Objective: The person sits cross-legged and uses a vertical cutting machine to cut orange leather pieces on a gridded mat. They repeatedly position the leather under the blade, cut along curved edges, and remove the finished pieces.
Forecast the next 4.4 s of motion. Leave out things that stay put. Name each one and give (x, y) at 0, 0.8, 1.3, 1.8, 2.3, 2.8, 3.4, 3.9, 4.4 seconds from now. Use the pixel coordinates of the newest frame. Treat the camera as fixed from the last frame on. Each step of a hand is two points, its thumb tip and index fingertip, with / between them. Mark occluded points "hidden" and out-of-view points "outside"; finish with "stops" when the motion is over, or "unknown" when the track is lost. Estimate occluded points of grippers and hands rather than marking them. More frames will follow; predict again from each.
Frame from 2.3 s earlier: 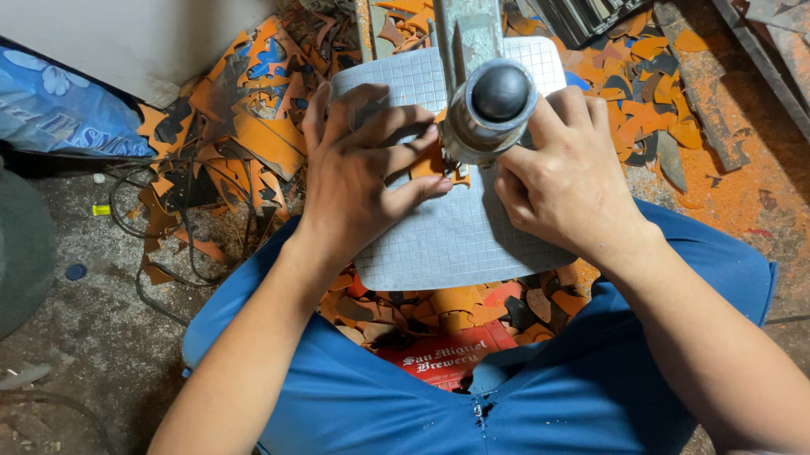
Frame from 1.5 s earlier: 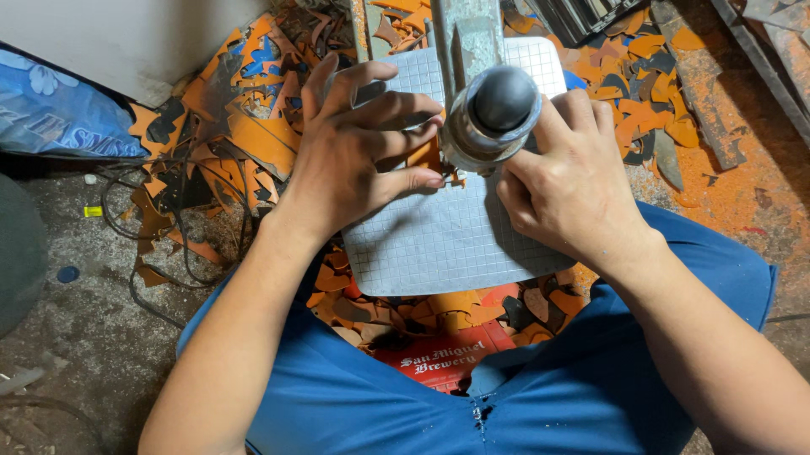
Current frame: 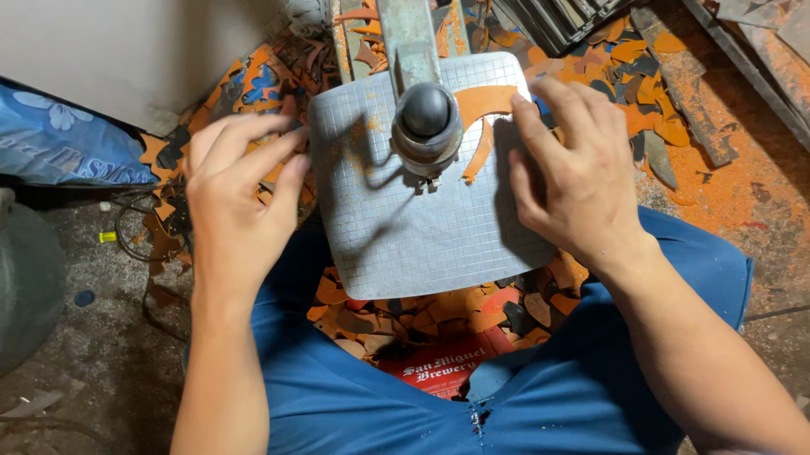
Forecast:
curved orange leather piece: (482, 101) (634, 132) stops
wide fan-shaped orange leather piece: hidden hidden hidden hidden (451, 325) (470, 230) (460, 267) (460, 251) (463, 243)
left hand: (300, 162)/(298, 137) (423, 380)/(422, 354) (437, 310)/(429, 294) (448, 317)/(447, 298) (429, 296)/(437, 266) (450, 290)/(420, 251) (464, 284)/(447, 280) (419, 263)/(395, 231) (443, 261)/(422, 222)
right hand: (518, 157)/(517, 99) (704, 107)/(684, 104) (549, 206)/(573, 205) (506, 181)/(554, 78) (532, 226)/(520, 202) (505, 222)/(512, 207) (496, 294)/(503, 234) (481, 293)/(479, 226) (486, 287)/(475, 222)

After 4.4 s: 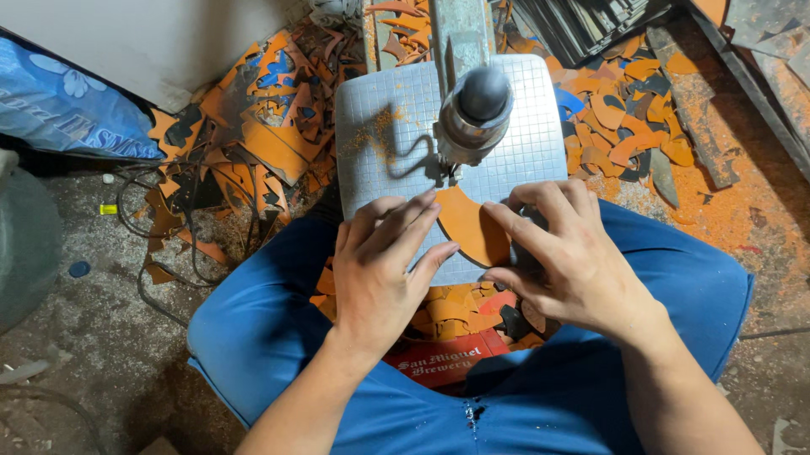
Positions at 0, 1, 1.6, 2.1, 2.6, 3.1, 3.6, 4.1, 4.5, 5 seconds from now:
wide fan-shaped orange leather piece: (473, 227) (437, 220) (425, 213) (422, 209) (424, 204) (422, 203) (421, 202) (418, 197) (417, 189) (416, 184)
left hand: (451, 245)/(435, 204) (426, 246)/(418, 209) (408, 225)/(413, 198) (404, 214)/(410, 189) (419, 239)/(413, 200) (420, 250)/(410, 194) (421, 247)/(414, 185) (411, 242)/(412, 173) (407, 223)/(413, 176) (403, 211)/(405, 168)
right hand: (491, 273)/(487, 207) (482, 225)/(476, 199) (466, 205)/(484, 200) (460, 204)/(481, 198) (460, 199)/(483, 196) (459, 203)/(481, 197) (457, 203)/(481, 197) (453, 202)/(479, 195) stops

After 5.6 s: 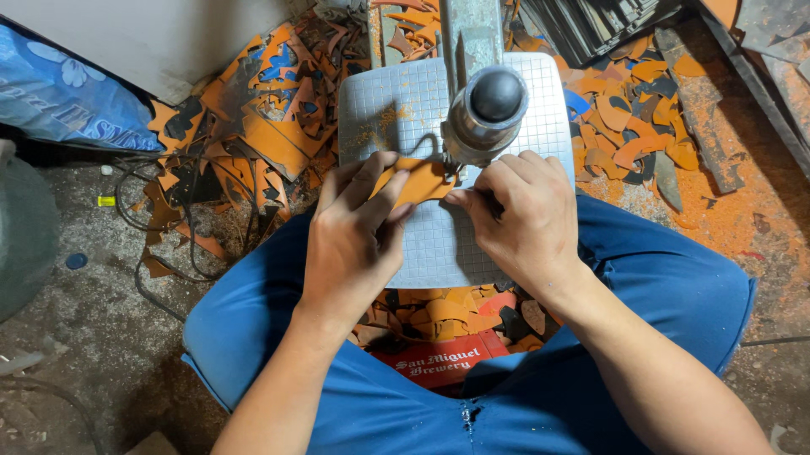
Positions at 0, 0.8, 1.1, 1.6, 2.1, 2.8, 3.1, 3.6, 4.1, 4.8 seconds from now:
wide fan-shaped orange leather piece: (416, 182) (420, 188) (421, 192) (419, 196) (419, 195) (415, 195) (415, 195) (416, 195) (421, 207) (423, 205)
left hand: (404, 213)/(403, 170) (422, 214)/(412, 184) (434, 217)/(422, 196) (439, 215)/(430, 195) (439, 213)/(432, 194) (438, 209)/(433, 186) (440, 208)/(433, 187) (440, 213)/(433, 186) (421, 249)/(427, 188) (429, 240)/(429, 193)
right hand: (450, 195)/(487, 200) (459, 188)/(492, 194) (461, 186)/(496, 191) (483, 215)/(475, 193) (473, 243)/(458, 204) (453, 246)/(452, 201) (453, 246)/(452, 199) (452, 243)/(454, 195) (447, 244)/(455, 193) (444, 242)/(454, 190)

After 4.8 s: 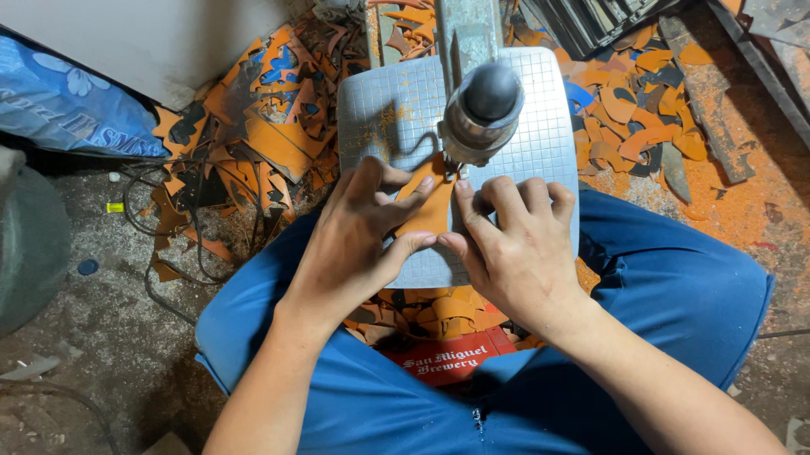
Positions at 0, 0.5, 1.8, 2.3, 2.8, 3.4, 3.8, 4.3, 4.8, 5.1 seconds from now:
wide fan-shaped orange leather piece: (427, 202) (427, 201) (443, 230) (459, 235) (474, 225) (474, 219) (474, 218) (474, 216) stops
left hand: (434, 237)/(433, 189) (432, 232)/(429, 187) (458, 283)/(436, 224) (460, 283)/(449, 231) (459, 256)/(441, 213) (461, 247)/(441, 201) (462, 247)/(442, 201) (461, 244)/(440, 198) (469, 248)/(440, 197) (468, 246)/(441, 194)
right hand: (448, 240)/(458, 187) (449, 229)/(458, 188) (489, 259)/(470, 218) (483, 278)/(481, 217) (487, 268)/(490, 203) (488, 260)/(489, 196) (486, 259)/(490, 193) (483, 258)/(492, 194) (480, 251)/(492, 192) (478, 250)/(492, 192)

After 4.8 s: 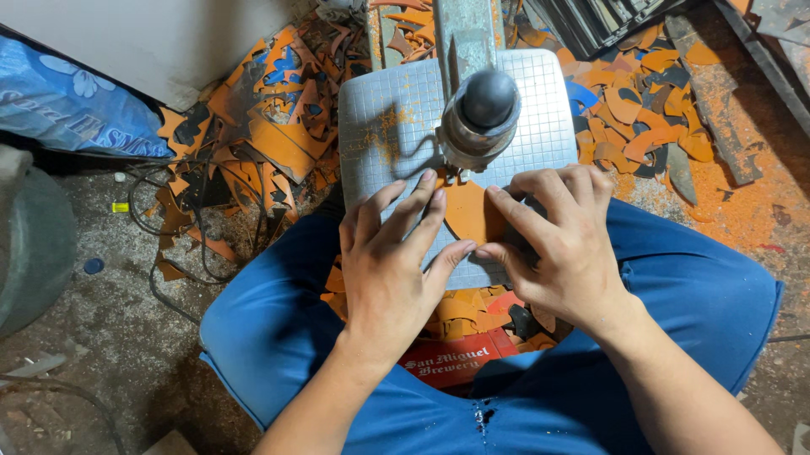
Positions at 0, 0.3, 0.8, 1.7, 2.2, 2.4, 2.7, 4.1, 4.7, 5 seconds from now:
wide fan-shaped orange leather piece: (470, 212) (470, 211) (469, 207) (467, 204) (465, 200) (461, 199) (458, 197) (452, 192) stops
left hand: (468, 248)/(439, 197) (468, 245)/(441, 194) (469, 240)/(441, 192) (465, 235)/(437, 189) (455, 229)/(437, 175) (449, 223)/(436, 171) (446, 219)/(436, 168) (430, 201)/(439, 154) (429, 197)/(438, 147) (429, 190)/(424, 146)
right hand: (480, 251)/(491, 192) (477, 250)/(491, 192) (476, 245)/(493, 189) (467, 242)/(499, 191) (461, 239)/(496, 195) (455, 239)/(493, 197) (448, 233)/(493, 196) (431, 226)/(481, 193) (459, 220)/(486, 186) (512, 194)/(499, 174)

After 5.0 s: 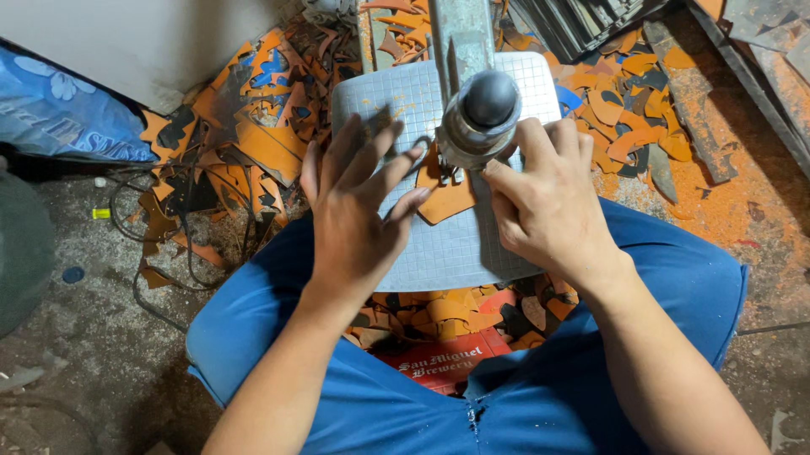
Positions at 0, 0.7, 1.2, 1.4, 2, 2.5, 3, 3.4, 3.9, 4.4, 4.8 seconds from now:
wide fan-shaped orange leather piece: (444, 192) (444, 188) (443, 185) (443, 184) (442, 180) (438, 176) (436, 173) (434, 170) (432, 166) (428, 159) (426, 152)
left hand: (422, 192)/(417, 148) (448, 215)/(425, 174) (448, 213)/(426, 168) (449, 210)/(427, 168) (445, 204)/(427, 165) (441, 201)/(429, 152) (443, 198)/(430, 147) (440, 195)/(428, 150) (439, 193)/(429, 147) (436, 192)/(424, 144) (434, 181)/(424, 146)

